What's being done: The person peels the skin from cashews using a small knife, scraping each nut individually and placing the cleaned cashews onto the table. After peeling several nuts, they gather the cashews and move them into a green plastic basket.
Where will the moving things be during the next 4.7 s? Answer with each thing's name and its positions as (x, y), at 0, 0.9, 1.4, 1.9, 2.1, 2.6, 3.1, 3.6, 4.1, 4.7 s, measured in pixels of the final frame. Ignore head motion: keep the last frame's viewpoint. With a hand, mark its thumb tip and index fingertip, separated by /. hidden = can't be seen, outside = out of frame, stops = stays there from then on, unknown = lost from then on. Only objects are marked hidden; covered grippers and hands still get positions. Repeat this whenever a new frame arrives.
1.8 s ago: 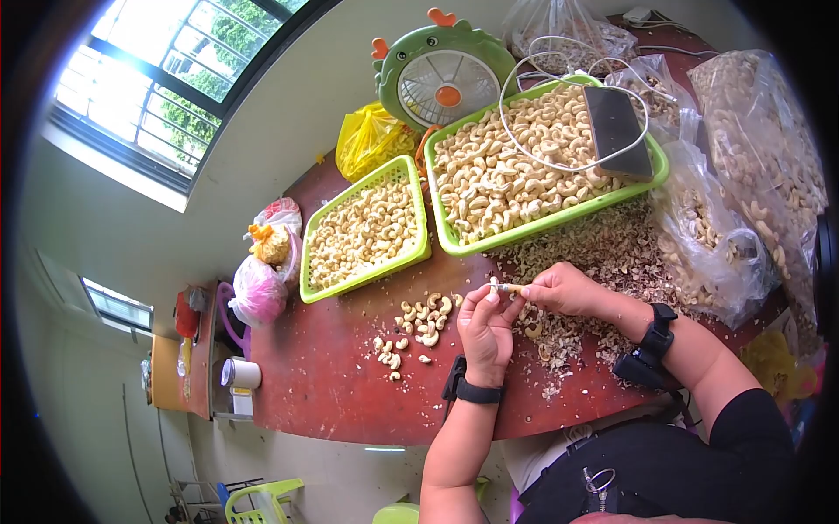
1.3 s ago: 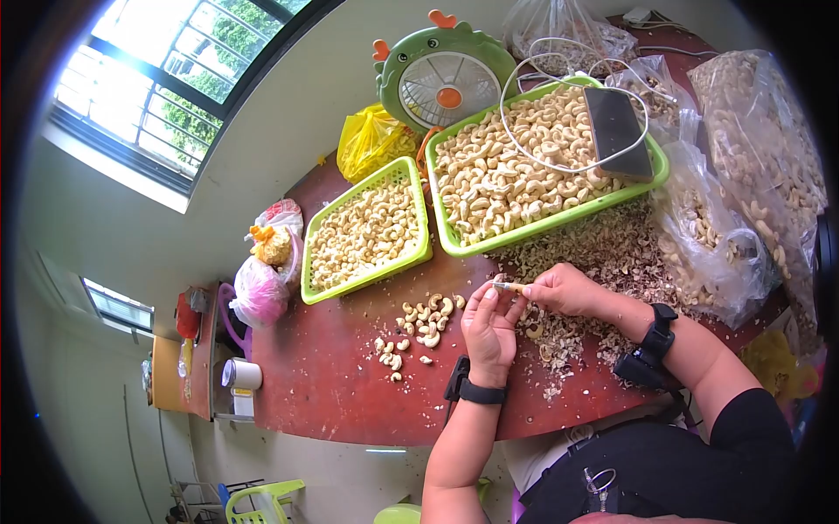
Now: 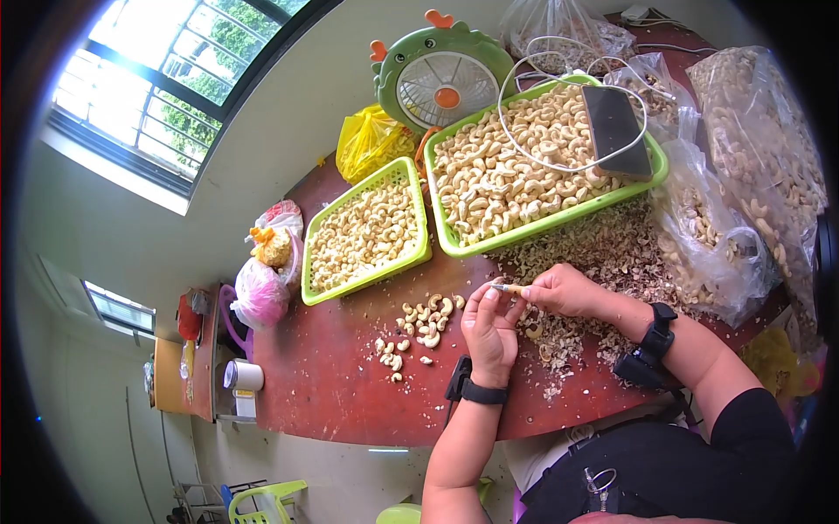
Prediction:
small peeling knife: (514, 288) (515, 291) (514, 287) (515, 289) (514, 291) (515, 293) (516, 292) (518, 281) (521, 270) (516, 285)
left hand: (492, 294)/(492, 286) (494, 300)/(490, 293) (496, 298)/(490, 292) (498, 300)/(489, 292) (497, 301)/(488, 295) (496, 304)/(487, 296) (496, 306)/(488, 295) (493, 296)/(484, 288) (509, 303)/(498, 299) (482, 291)/(482, 289)

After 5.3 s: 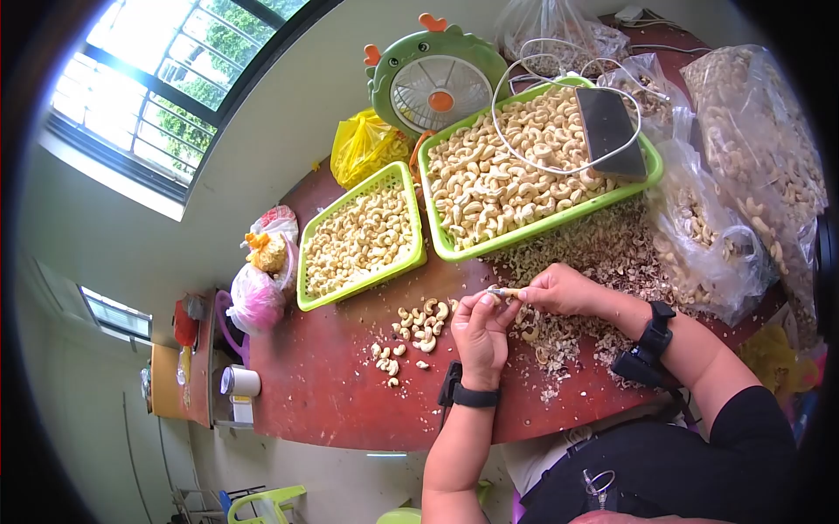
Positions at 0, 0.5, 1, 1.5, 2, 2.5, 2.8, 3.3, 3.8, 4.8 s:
left hand: (488, 299)/(486, 297) (484, 297)/(484, 286) (490, 298)/(484, 288) (491, 301)/(485, 293) (489, 298)/(485, 286) (486, 296)/(484, 286) (487, 300)/(485, 291) (489, 298)/(485, 290) (480, 296)/(478, 283) (499, 310)/(484, 280)

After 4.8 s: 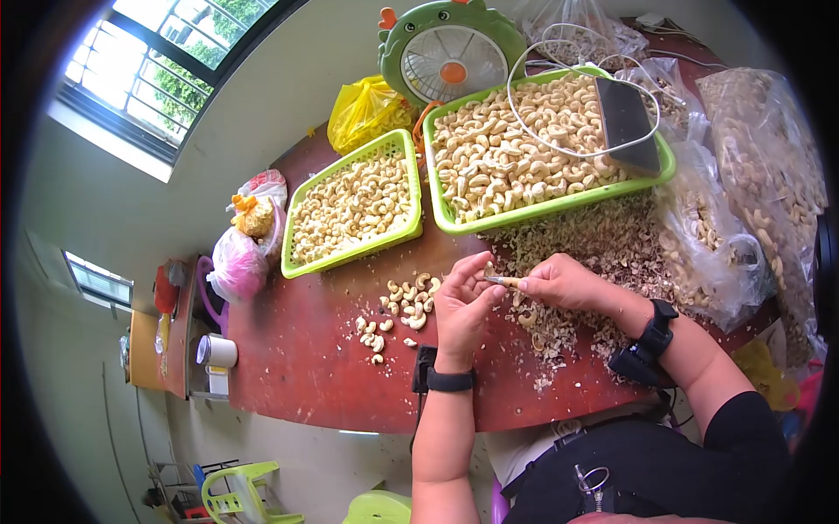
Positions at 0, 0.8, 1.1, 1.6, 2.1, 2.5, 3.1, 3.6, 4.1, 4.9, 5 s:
cashew nut: (489, 271) (494, 279) (495, 280) (495, 281) (498, 285) (497, 286) (499, 285) (500, 284) (498, 274) (497, 267) (494, 268)
left hand: (502, 290)/(488, 257) (505, 288)/(494, 261) (504, 288)/(496, 268) (503, 288)/(497, 269) (504, 294)/(498, 276) (505, 297)/(501, 277) (505, 299)/(499, 272) (502, 295)/(499, 287) (503, 287)/(494, 266) stops

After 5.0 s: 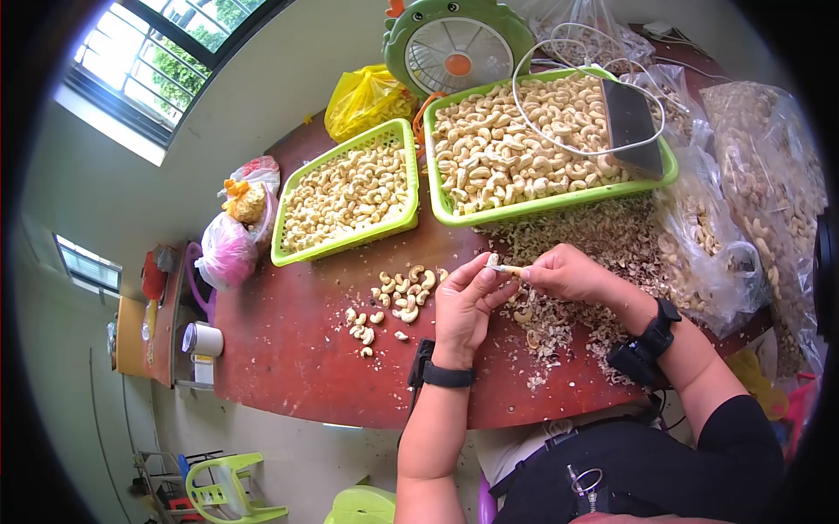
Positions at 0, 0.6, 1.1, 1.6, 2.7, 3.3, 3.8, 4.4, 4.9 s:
small peeling knife: (511, 270) (513, 266) (512, 266) (512, 262) (509, 270) (519, 247) (515, 252) (515, 257) (510, 276)
left hand: (489, 273)/(491, 255) (490, 269)/(489, 257) (487, 275)/(485, 262) (489, 275)/(483, 263) (487, 271)/(477, 252) (475, 273)/(459, 257) (478, 281)/(475, 272) (488, 274)/(485, 250) (496, 282)/(488, 250)
right hand: (521, 272)/(543, 295) (520, 269)/(538, 293) (519, 269)/(538, 293) (522, 265)/(540, 289) (517, 271)/(539, 296) (532, 255)/(548, 278) (528, 259)/(548, 280) (527, 262)/(549, 286) (519, 281)/(543, 300)

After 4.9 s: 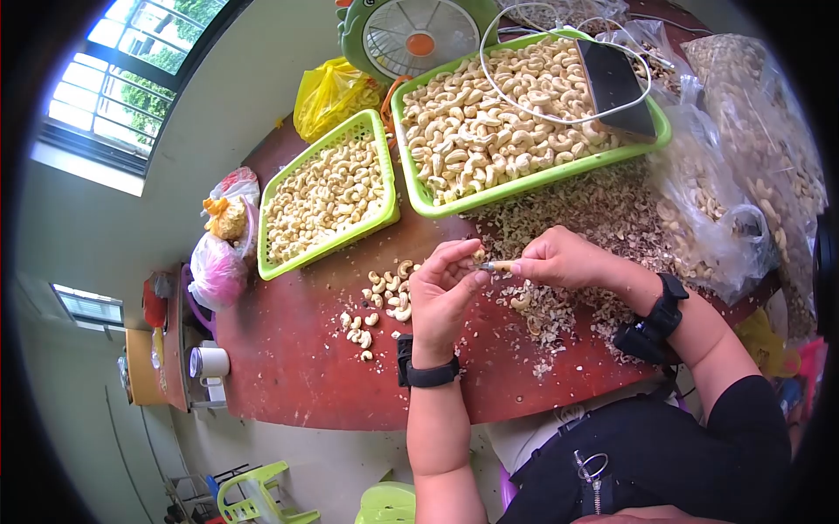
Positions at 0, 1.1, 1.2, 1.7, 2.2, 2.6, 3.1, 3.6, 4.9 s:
left hand: (486, 275)/(473, 241) (487, 283)/(484, 267) (488, 282)/(484, 265) (490, 285)/(485, 265) (485, 280)/(482, 255) (491, 281)/(482, 247) (488, 276)/(480, 246) (485, 276)/(483, 266) (487, 276)/(478, 247)
right hand: (511, 270)/(539, 286) (518, 273)/(545, 284) (517, 272)/(544, 285) (516, 277)/(545, 286) (517, 273)/(541, 287) (517, 271)/(544, 288) (514, 268)/(538, 280) (521, 256)/(546, 274) (515, 272)/(542, 286)

